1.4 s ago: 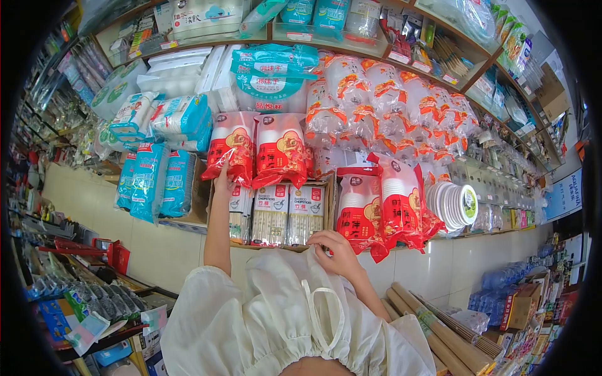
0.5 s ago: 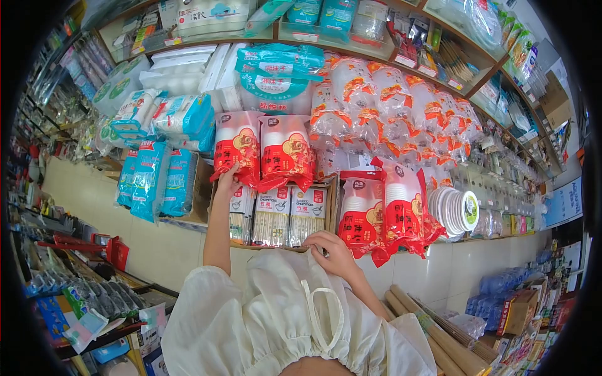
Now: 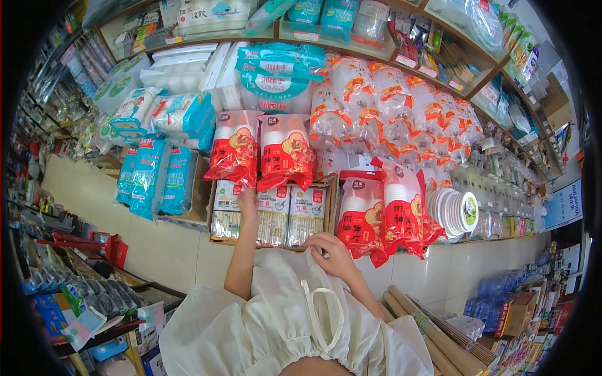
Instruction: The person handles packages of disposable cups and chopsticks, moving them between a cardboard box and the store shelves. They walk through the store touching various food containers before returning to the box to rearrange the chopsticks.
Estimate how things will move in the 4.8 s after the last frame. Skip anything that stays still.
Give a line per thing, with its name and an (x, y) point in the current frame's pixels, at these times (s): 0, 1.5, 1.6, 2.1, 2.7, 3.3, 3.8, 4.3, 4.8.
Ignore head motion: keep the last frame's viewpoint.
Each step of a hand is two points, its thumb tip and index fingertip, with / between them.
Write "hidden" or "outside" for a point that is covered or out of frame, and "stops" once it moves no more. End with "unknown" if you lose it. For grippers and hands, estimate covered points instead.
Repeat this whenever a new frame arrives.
red pack of paper cups with clear top: (404, 207) (404, 207) (404, 207) (404, 210) (397, 209) (378, 212) (274, 182) (228, 140) (233, 139)
left hand: (251, 187)/(249, 186) (297, 267)/(298, 256) (316, 264)/(315, 254) (397, 232)/(386, 216) (403, 230)/(385, 215) (372, 246)/(362, 224) (232, 228)/(231, 216) (193, 255)/(192, 247) (203, 234)/(205, 229)
right hand: (314, 248)/(310, 246) (354, 254)/(348, 251) (373, 251)/(368, 248) (438, 240)/(440, 229) (425, 241)/(426, 230) (407, 246)/(407, 224) (301, 188)/(296, 187) (233, 147)/(240, 148) (263, 160)/(268, 152)

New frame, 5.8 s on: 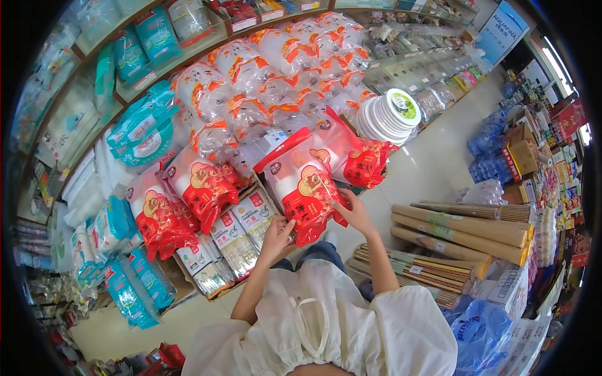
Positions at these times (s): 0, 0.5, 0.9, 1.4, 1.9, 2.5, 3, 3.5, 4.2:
red pack of paper cups with red top strip: (303, 186) (307, 187) (243, 210) (235, 211) (191, 194) (192, 187) (189, 187) stops
left hand: (293, 223)/(288, 220) (275, 223)/(284, 223) (224, 222)/(227, 217) (209, 217)/(204, 214) (213, 222)/(214, 216) (218, 225)/(217, 219) (186, 219)/(193, 217) (182, 217)/(186, 217) (189, 223)/(189, 223)
right hand: (332, 204)/(340, 189) (334, 202)/(342, 183) (267, 225)/(265, 204) (250, 230)/(251, 213) (198, 207)/(204, 190) (204, 188)/(215, 173) (205, 191)/(214, 175) (199, 186)/(207, 170) (213, 191)/(218, 171)

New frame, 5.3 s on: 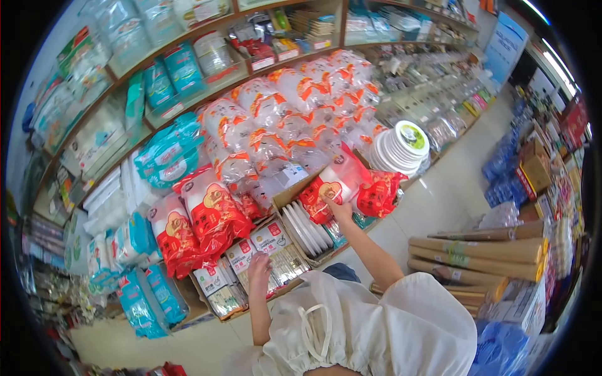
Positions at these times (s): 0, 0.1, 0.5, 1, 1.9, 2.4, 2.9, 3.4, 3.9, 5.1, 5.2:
red pack of paper cups with red top strip: (334, 186) (332, 186) (281, 220) (181, 252) (165, 233) (168, 227) stops
red pack of paper cups with clear top: (376, 194) (376, 194) (376, 194) (376, 194) (376, 194) (376, 194) (374, 190) (370, 191) (339, 206) (200, 201) (198, 203)
left hand: (265, 259)/(262, 253) (272, 260)/(270, 254) (278, 270)/(269, 257) (181, 293)/(184, 281) (158, 263)/(165, 256) (160, 260)/(164, 253) (210, 281)/(214, 276) (251, 306)/(254, 301) (263, 301)/(266, 296) (199, 324)/(204, 317) (186, 307)/(195, 300)
right hand: (325, 199)/(334, 197) (328, 198)/(332, 199) (304, 239)/(304, 226) (239, 284)/(229, 272) (302, 255)/(296, 245) (355, 236)/(351, 227) (398, 194)/(403, 190) (382, 193)/(400, 180) (380, 205)/(383, 191) (204, 224)/(218, 218) (206, 227)/(215, 224)

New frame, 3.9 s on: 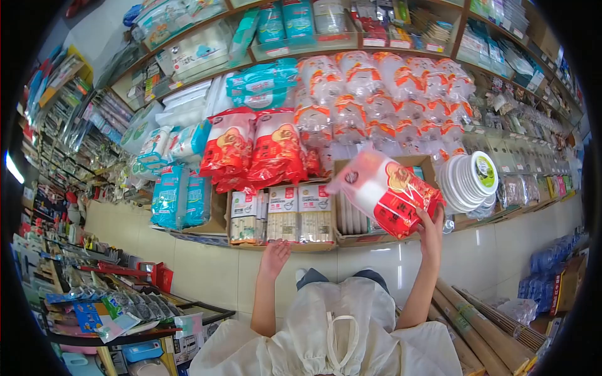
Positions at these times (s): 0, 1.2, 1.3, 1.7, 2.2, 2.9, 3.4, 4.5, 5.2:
red pack of paper cups with red top strip: (229, 144) (229, 144) (229, 144) (229, 144) (225, 141) (222, 140) (223, 141) (216, 147) (210, 145)
red pack of paper cups with clear top: (388, 193) (277, 131) (274, 131) (274, 137) (279, 133) (274, 138) (274, 137) (284, 138) (274, 136)
left hand: (275, 243)/(281, 240) (209, 231)/(217, 230) (207, 211)/(219, 210) (214, 157)/(234, 171) (205, 162)/(227, 166) (205, 162)/(227, 162) (215, 158)/(228, 157) (216, 175)/(229, 176) (238, 152)/(253, 160)
right hand: (422, 209)/(432, 201) (263, 150)/(278, 152) (263, 153)/(272, 154) (263, 157)/(274, 158) (269, 152)/(292, 165) (262, 153)/(290, 163) (258, 153)/(289, 164) (262, 177)/(268, 174) (270, 198)/(271, 192)

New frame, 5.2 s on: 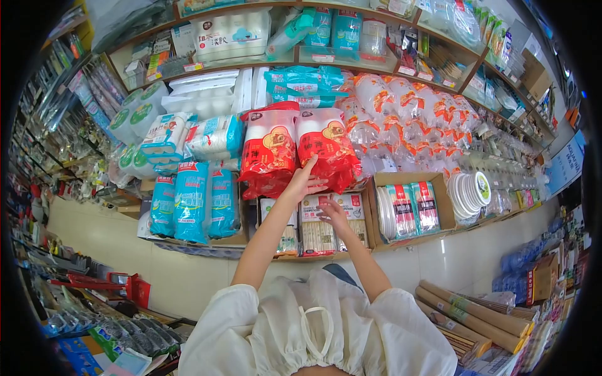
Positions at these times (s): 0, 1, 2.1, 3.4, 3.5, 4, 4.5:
left hand: (315, 155)/(315, 166) (271, 171)/(268, 157) (315, 253)/(316, 250) (406, 234)/(405, 232) (417, 229)/(416, 227) stops
right hand: (325, 206)/(322, 200) (336, 165)/(341, 149) (351, 259)/(349, 250) (423, 279)/(423, 275) (432, 283)/(431, 279) (445, 304)/(445, 301) (465, 288)/(465, 286)

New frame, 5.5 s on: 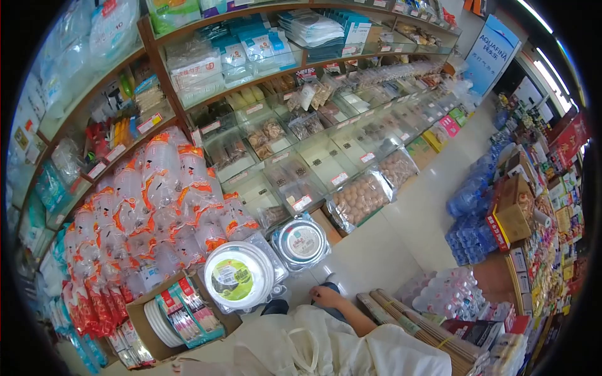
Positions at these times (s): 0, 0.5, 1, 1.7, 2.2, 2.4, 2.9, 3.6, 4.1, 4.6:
left hand: (185, 349)/(179, 346) (304, 301)/(301, 298) (353, 256)/(349, 254) (347, 258)/(347, 264) (373, 288)/(374, 289) (388, 278)/(390, 278) (411, 268)/(408, 271) (410, 281)/(412, 282) (425, 285)/(427, 287) (428, 232)/(423, 231)
right hand: (313, 296)/(312, 292) (396, 257)/(395, 253) (412, 276)/(410, 273) (385, 195)/(378, 187) (385, 204)/(377, 200) (398, 199)/(391, 197) (408, 202)/(402, 200) (446, 206)/(442, 204) (445, 204)/(443, 204) (453, 187)/(451, 188)

